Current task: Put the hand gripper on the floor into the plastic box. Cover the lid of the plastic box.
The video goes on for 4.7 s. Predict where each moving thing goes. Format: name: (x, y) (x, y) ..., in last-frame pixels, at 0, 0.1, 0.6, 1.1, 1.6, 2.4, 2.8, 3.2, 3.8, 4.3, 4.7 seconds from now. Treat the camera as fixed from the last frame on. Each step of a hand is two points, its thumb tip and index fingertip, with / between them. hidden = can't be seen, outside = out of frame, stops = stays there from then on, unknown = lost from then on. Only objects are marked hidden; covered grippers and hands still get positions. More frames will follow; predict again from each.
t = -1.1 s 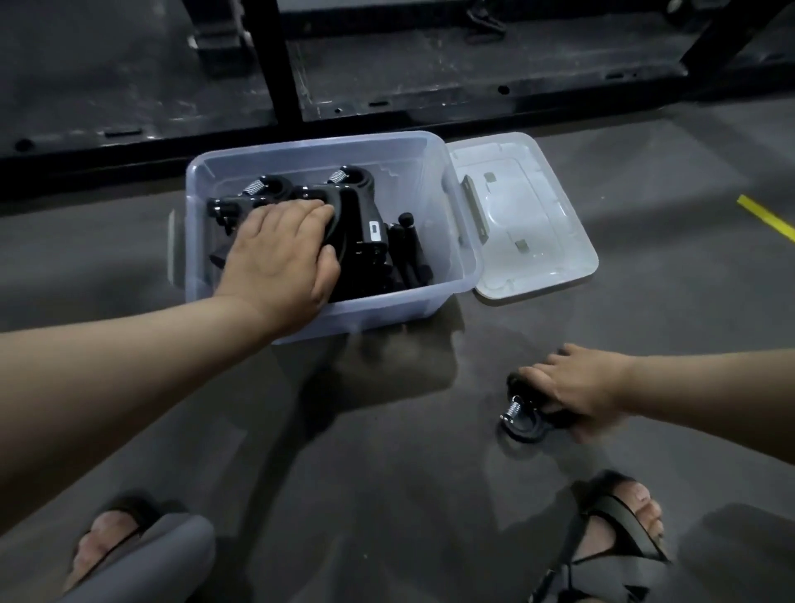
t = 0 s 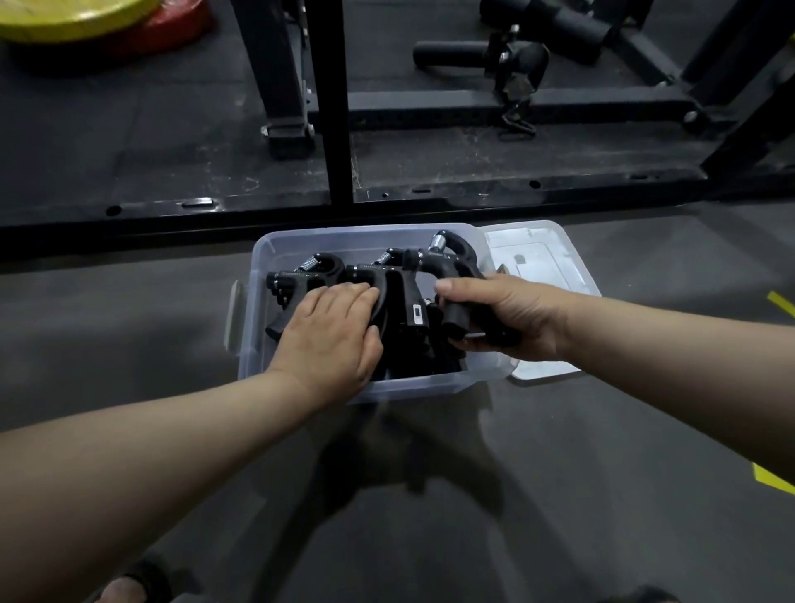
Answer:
black hand gripper: (460, 288) (457, 291) (436, 310) (433, 314) (432, 312) (433, 313) (444, 317) stops
white plastic box lid: (544, 280) (544, 280) (544, 280) (544, 280) (544, 280) (544, 280) (544, 280) (552, 296) (553, 313) (568, 260) (516, 275)
left hand: (372, 329)/(364, 298) (372, 329)/(364, 298) (373, 331)/(364, 294) (373, 329)/(364, 292) (372, 327)/(367, 291) (371, 328)/(366, 291) (350, 314)/(352, 286) (294, 317)/(293, 291) (299, 318)/(295, 291) (301, 320)/(295, 294) (300, 320)/(293, 282)
right hand: (430, 297)/(435, 299) (429, 307)/(430, 293) (417, 297)/(420, 320) (430, 322)/(439, 326) (429, 323)/(438, 326) (432, 320)/(445, 314) (482, 279)/(473, 272) (563, 381)/(556, 368) (551, 391)/(542, 378) (608, 291)/(610, 281) unknown

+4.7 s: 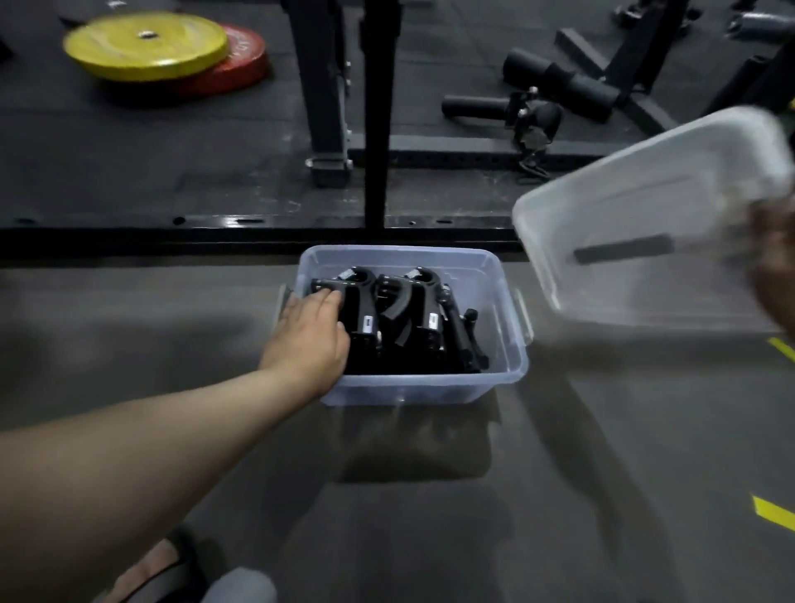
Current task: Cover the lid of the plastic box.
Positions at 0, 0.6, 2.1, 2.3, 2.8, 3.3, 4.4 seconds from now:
white plastic box lid: (528, 295) (457, 310) (409, 311) (410, 311) (409, 311) (409, 314) (402, 306)
left hand: (340, 319)/(335, 288) (291, 294)/(308, 282) (310, 294)/(292, 288) (308, 294)/(295, 286) (308, 292)/(298, 289) (330, 304)/(319, 259) (492, 309)/(479, 269)

